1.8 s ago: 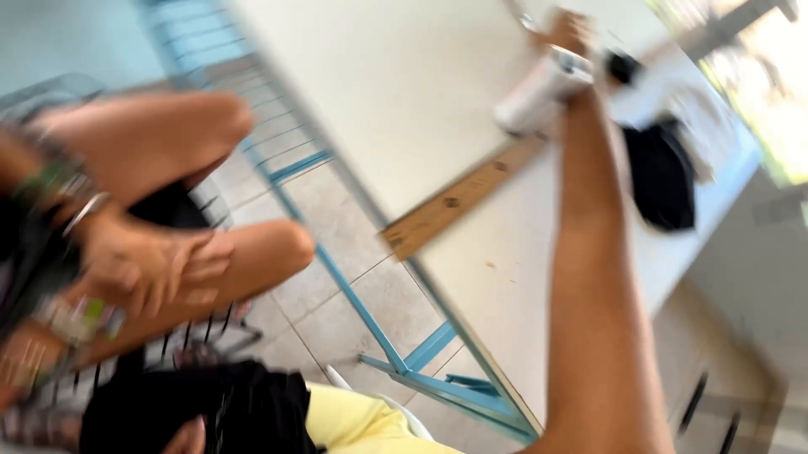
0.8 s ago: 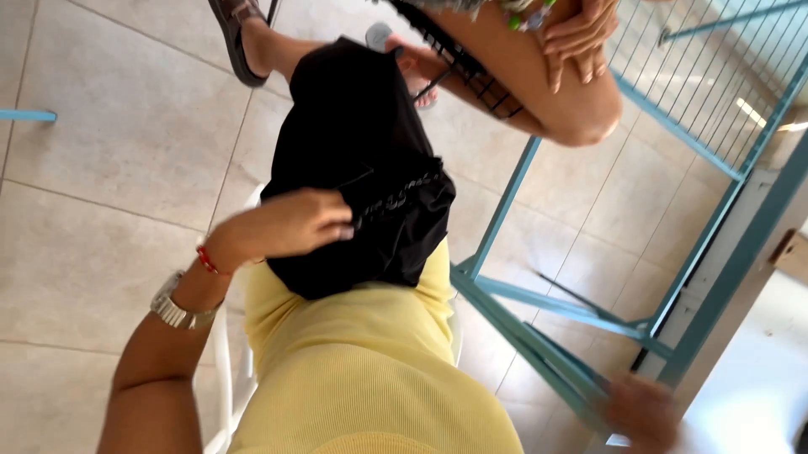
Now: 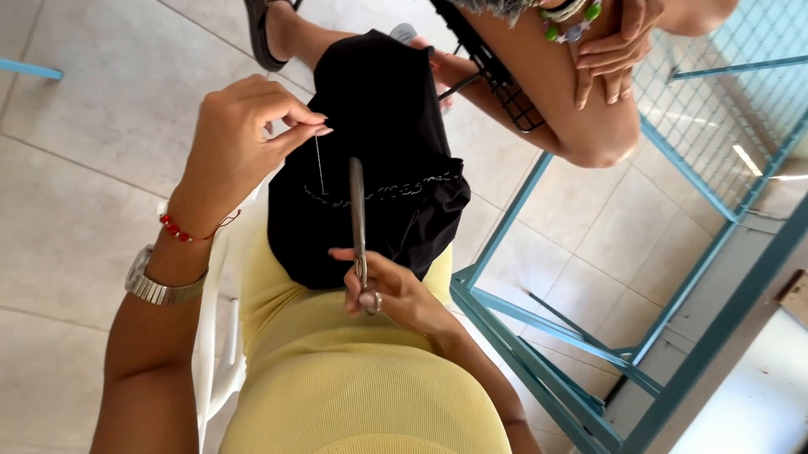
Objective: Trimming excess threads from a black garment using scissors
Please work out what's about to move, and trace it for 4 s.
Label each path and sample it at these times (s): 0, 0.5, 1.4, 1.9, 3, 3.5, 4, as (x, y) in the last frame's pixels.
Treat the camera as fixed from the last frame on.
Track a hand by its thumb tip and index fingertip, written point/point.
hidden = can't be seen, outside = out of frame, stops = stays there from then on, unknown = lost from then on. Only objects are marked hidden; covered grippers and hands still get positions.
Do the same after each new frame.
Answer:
black garment with white stitching: (369, 170) (369, 170) (369, 170) (369, 170) (374, 173) (391, 197) (398, 178)
metal scissors: (360, 240) (349, 238) outside (762, 422) stops
sewing needle with white thread: (317, 145) hidden hidden (773, 370) stops
left hand: (333, 128)/(314, 128) (325, 150)/(313, 150) (775, 388)/(770, 390) (630, 225)/(642, 224) (356, 231)/(369, 218) (388, 294)/(392, 308) (417, 283)/(408, 287)
right hand: (362, 297)/(339, 258) (350, 256)/(340, 272) outside outside/(751, 442) (399, 229)/(405, 205) (510, 281)/(514, 292) (440, 291)/(439, 266)

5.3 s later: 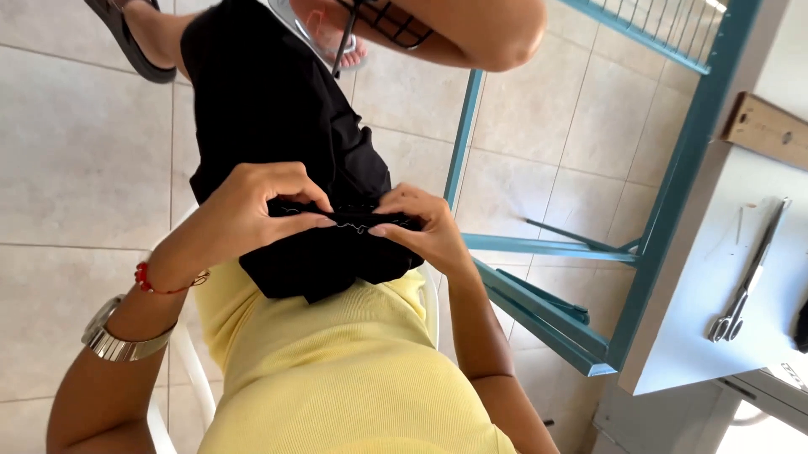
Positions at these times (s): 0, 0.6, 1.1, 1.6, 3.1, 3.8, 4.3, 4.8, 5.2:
black garment with white stitching: (303, 164) (291, 147) (284, 139) (327, 141) (324, 178) (298, 154) (270, 124) (275, 90) (282, 90)
metal scissors: (747, 281) (747, 281) (747, 281) (747, 281) hidden (386, 133) (381, 150) (387, 181) (387, 181)
left hand: (330, 223)/(329, 211) (306, 219)/(298, 209) (331, 217)/(334, 209) (321, 180)/(322, 163) (330, 155)/(334, 146) (298, 168)/(303, 155) (312, 165)/(319, 154) (322, 167)/(330, 154) (317, 168)/(321, 147)
right hand: (370, 229)/(372, 212) (371, 209)/(372, 202) (351, 216)/(353, 206) (442, 271)/(442, 237) unknown

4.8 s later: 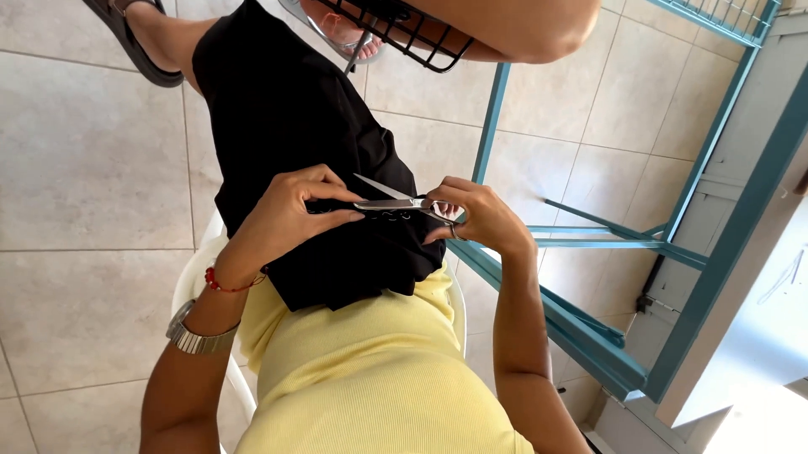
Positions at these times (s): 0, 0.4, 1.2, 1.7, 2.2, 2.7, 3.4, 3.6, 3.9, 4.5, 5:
black garment with white stitching: (322, 170) (328, 169) (324, 181) (328, 180) (326, 176) (326, 177) (323, 180) (326, 180) (333, 188) (330, 187) (328, 194)
metal scissors: (417, 203) (418, 204) (412, 206) (414, 216) (421, 213) (435, 224) (431, 221) (427, 221) (418, 228) (424, 204) (428, 178)
left hand: (361, 217)/(368, 202) (356, 217)/(359, 196) (347, 214)/(335, 181) (348, 215)/(338, 182) (347, 224)/(335, 205) (358, 257)/(363, 254) (313, 252)/(304, 240) (377, 257)/(375, 208) (366, 257)/(367, 252) (353, 267)/(358, 259) (331, 300)/(335, 296)
right hand: (421, 244)/(424, 206) (426, 241)/(429, 204) (427, 233)/(432, 208) (429, 247)/(430, 220) (437, 248)/(437, 222) (396, 241)/(399, 199) (392, 231)/(418, 223) (384, 244)/(412, 230) (390, 255)/(406, 229) (393, 248)/(407, 227) (388, 237)/(406, 213)

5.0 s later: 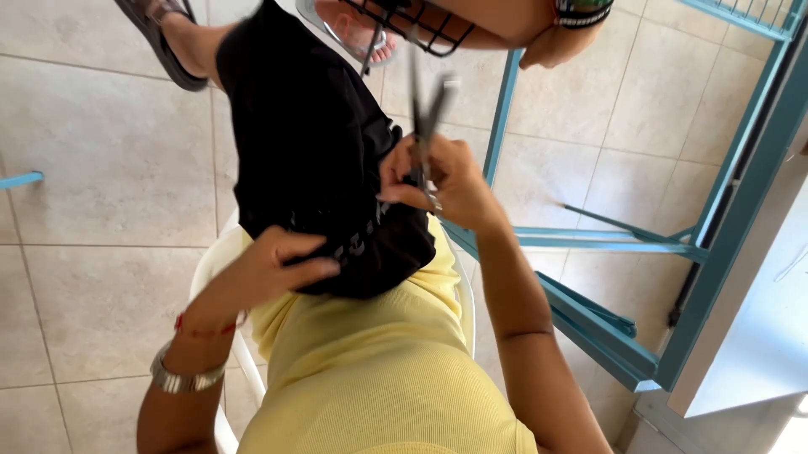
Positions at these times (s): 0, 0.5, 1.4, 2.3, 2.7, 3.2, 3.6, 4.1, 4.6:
black garment with white stitching: (326, 164) (331, 182) (285, 153) (304, 138) stops
metal scissors: (423, 151) (449, 25) (380, 103) (373, 251) (374, 247) (379, 250) stops
left hand: (329, 272)/(334, 269) (401, 281)/(359, 295) (288, 184)/(306, 201) (259, 195)/(350, 154) (259, 195)/(354, 156) (265, 195)/(362, 161) (273, 193)/(363, 156) (274, 196)/(365, 160) (289, 209)/(363, 167)
right hand: (381, 204)/(399, 180) (391, 134)/(405, 94) (316, 175)/(305, 125) (367, 314)/(364, 278) (370, 313)/(362, 277) (368, 304)/(375, 278) (366, 297)/(378, 277) (374, 309)/(368, 280) (371, 309)/(372, 286)

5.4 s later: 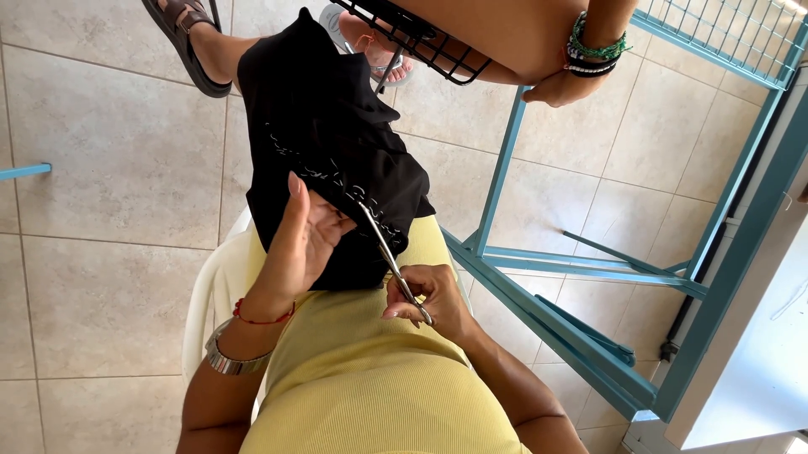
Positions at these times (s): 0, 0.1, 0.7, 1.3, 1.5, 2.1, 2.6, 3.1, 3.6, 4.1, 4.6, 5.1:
black garment with white stitching: (332, 151) (331, 151) (331, 151) (328, 152) (327, 151) (319, 169) (307, 199) (319, 191) (299, 174) (322, 167) (314, 162) (315, 158)
metal scissors: (393, 262) (392, 263) (394, 265) (403, 259) (404, 257) (402, 247) (411, 208) (412, 228) (378, 150) (419, 210) (414, 207) (408, 256)
left hand: (289, 186)/(367, 184) (289, 182)/(367, 179) (317, 183)/(376, 189) (327, 189)/(382, 201) (329, 193)/(383, 209) (345, 182)/(373, 202) (349, 153)/(378, 175) (305, 125)/(343, 131) (311, 130)/(343, 143) (305, 142)/(331, 149) (293, 135)/(315, 144) (296, 139)/(320, 148)
right hand: (379, 314)/(392, 303) (379, 315)/(391, 304) (383, 318)/(393, 302) (401, 323)/(397, 294) (400, 322)/(399, 292) (396, 303)/(409, 284) (397, 255)/(416, 253) (401, 229)/(404, 233) (362, 177)/(376, 150) (396, 200)/(404, 204) (384, 212)/(403, 203) (405, 310)/(403, 280)

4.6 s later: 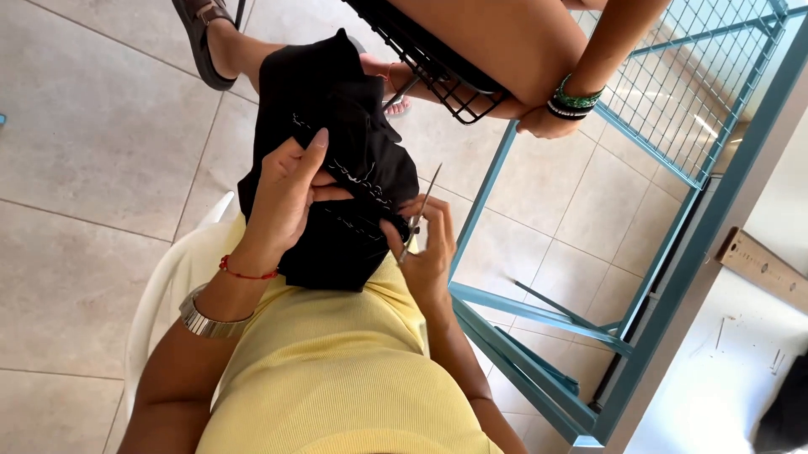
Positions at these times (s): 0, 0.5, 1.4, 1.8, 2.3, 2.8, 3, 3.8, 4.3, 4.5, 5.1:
black garment with white stitching: (335, 164) (336, 161) (342, 163) (341, 166) (351, 184) (347, 211) (411, 290) (374, 228) (383, 238) (384, 304) (434, 333)
metal scissors: (415, 223) (396, 271) (383, 240) (391, 260) (573, 202) (502, 218) (778, 366) (542, 203) (470, 254) (460, 260) (598, 296)
left hand: (325, 136)/(340, 148) (324, 140)/(340, 154) (320, 153)/(336, 165) (316, 140)/(333, 156) (426, 253)/(415, 244) (369, 341)/(385, 314) (372, 403)/(395, 363) (391, 247)/(397, 237) (393, 309)/(372, 303) outside/(392, 390) (375, 299)/(401, 278)
right hand: (386, 223)/(406, 217) (387, 320)/(386, 293) (380, 287)/(371, 251) (393, 305)/(387, 270) (477, 265)/(478, 195) (428, 290)/(455, 272) (614, 397)/(621, 350) (466, 234)/(494, 229) (415, 299)/(435, 275) (399, 324)/(416, 295) (527, 354)/(550, 269)

